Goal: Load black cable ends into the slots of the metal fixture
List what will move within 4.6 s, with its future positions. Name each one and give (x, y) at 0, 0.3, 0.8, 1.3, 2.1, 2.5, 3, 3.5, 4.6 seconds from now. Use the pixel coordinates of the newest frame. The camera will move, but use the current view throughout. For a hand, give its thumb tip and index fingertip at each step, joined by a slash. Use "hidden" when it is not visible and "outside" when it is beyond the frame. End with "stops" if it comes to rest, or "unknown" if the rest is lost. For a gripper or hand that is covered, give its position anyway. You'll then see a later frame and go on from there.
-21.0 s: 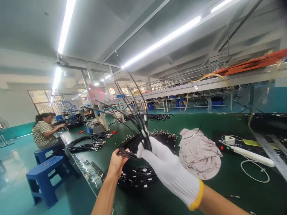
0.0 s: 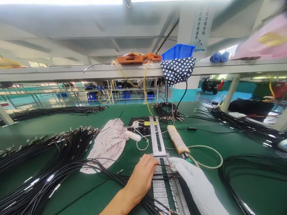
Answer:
single black cable: (115, 161) (115, 161) (113, 157) (113, 155) (114, 155) (114, 157) (113, 157) (117, 160) (115, 156)
left hand: (155, 165)/(160, 166) (155, 164)/(159, 166) (149, 162)/(152, 164) (150, 160)/(152, 163) (149, 160)/(153, 162) (151, 161)/(154, 164) (151, 163)/(154, 166) (150, 169)/(153, 171) (149, 160)/(151, 167)
right hand: (174, 164)/(168, 162) (173, 164)/(167, 162) (178, 164)/(172, 164) (175, 164)/(171, 165) (176, 162)/(171, 164) (174, 163)/(169, 163) (169, 170)/(161, 163) (164, 170)/(156, 164) (181, 156)/(175, 154)

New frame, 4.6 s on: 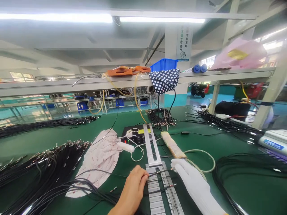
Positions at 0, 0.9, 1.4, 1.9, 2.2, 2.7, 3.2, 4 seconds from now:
left hand: (145, 173)/(147, 181) (148, 171)/(146, 179) (151, 178)/(147, 184) (143, 172)/(141, 180) (143, 176)/(141, 184) (143, 176)/(142, 182) (144, 176)/(142, 183) (145, 178)/(142, 181)
right hand: (176, 164)/(171, 163) (175, 167)/(170, 166) (172, 170)/(169, 173) (173, 169)/(169, 172) (173, 169)/(169, 172) (172, 169)/(167, 172) (163, 184)/(153, 180) (159, 185)/(149, 179)

